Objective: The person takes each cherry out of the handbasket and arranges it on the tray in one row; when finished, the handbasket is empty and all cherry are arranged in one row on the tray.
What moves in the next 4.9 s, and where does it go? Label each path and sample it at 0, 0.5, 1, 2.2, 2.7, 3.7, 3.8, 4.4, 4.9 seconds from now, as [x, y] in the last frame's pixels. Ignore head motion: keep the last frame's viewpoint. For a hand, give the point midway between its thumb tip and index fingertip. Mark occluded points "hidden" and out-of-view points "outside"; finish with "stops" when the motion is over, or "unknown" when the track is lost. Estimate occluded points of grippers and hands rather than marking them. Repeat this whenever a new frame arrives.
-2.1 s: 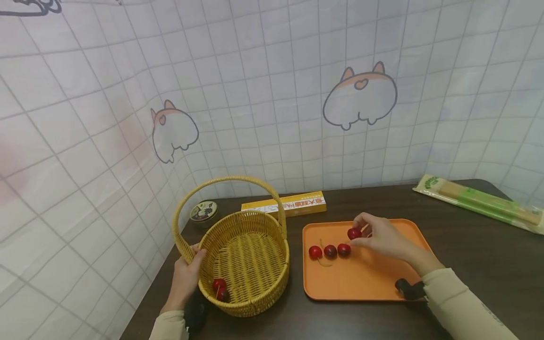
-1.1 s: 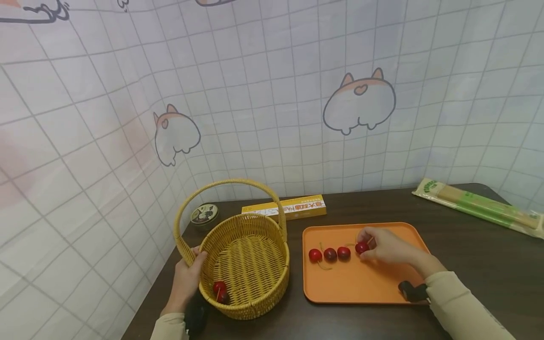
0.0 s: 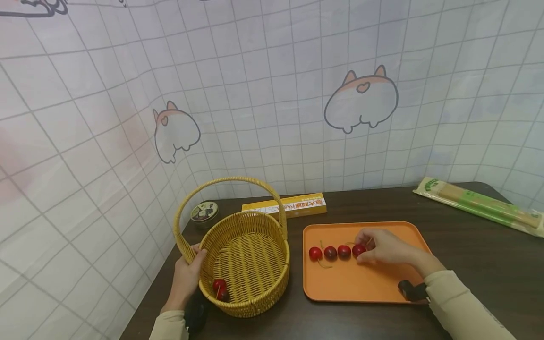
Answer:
right hand: [352, 249] [354, 243] [345, 235] [259, 265] [231, 269] [227, 290] stops

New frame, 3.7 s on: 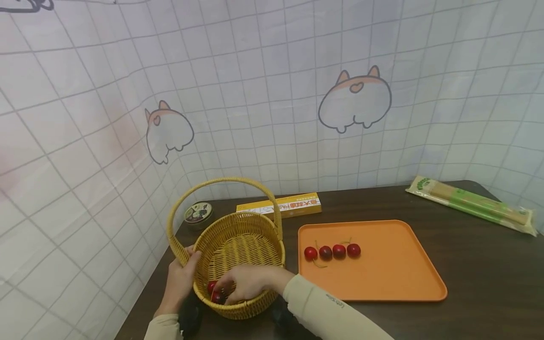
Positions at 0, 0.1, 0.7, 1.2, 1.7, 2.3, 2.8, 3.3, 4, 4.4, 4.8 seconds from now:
red cherry: [218, 297] [217, 297] [222, 300] [219, 297] [228, 279] [251, 268] [278, 257] [313, 244] [352, 232] [372, 231] [376, 236]
right hand: [222, 292] [219, 292] [223, 296] [220, 294] [227, 278] [248, 266] [275, 257] [309, 243] [345, 231] [364, 230] [369, 235]

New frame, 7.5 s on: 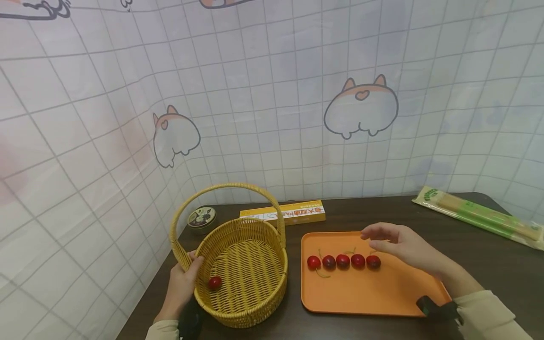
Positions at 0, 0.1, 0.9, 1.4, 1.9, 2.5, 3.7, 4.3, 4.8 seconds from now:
red cherry: [215, 283] [215, 283] [215, 283] [215, 283] [215, 283] [213, 283] [218, 292] [220, 297] [222, 300]
right hand: [362, 237] [355, 237] [274, 266] [239, 275] [224, 274] [214, 274] [217, 294] [221, 297] [223, 299]

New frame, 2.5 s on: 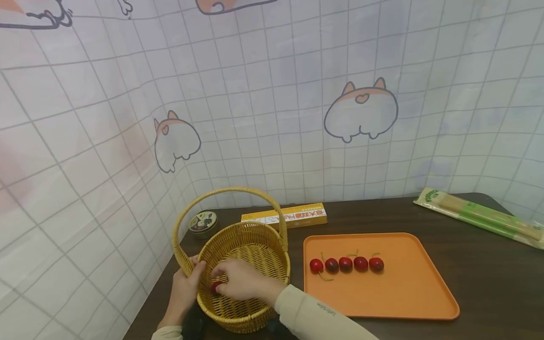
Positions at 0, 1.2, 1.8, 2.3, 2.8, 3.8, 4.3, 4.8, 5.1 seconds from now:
red cherry: [216, 288] [221, 297] [223, 302] [225, 304] [229, 295] [253, 274] [278, 262] [309, 255] [333, 249]
right hand: [216, 278] [220, 299] [223, 301] [226, 304] [229, 293] [251, 271] [277, 262] [306, 254] [329, 248]

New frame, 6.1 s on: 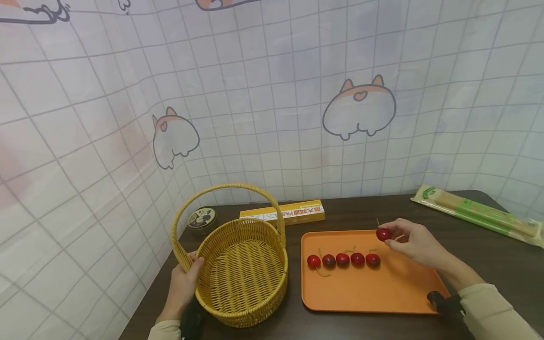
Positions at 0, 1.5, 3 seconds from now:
red cherry: [383, 233] [390, 259] [391, 259]
left hand: [204, 255] [203, 255] [195, 246]
right hand: [376, 233] [383, 255] [389, 231]

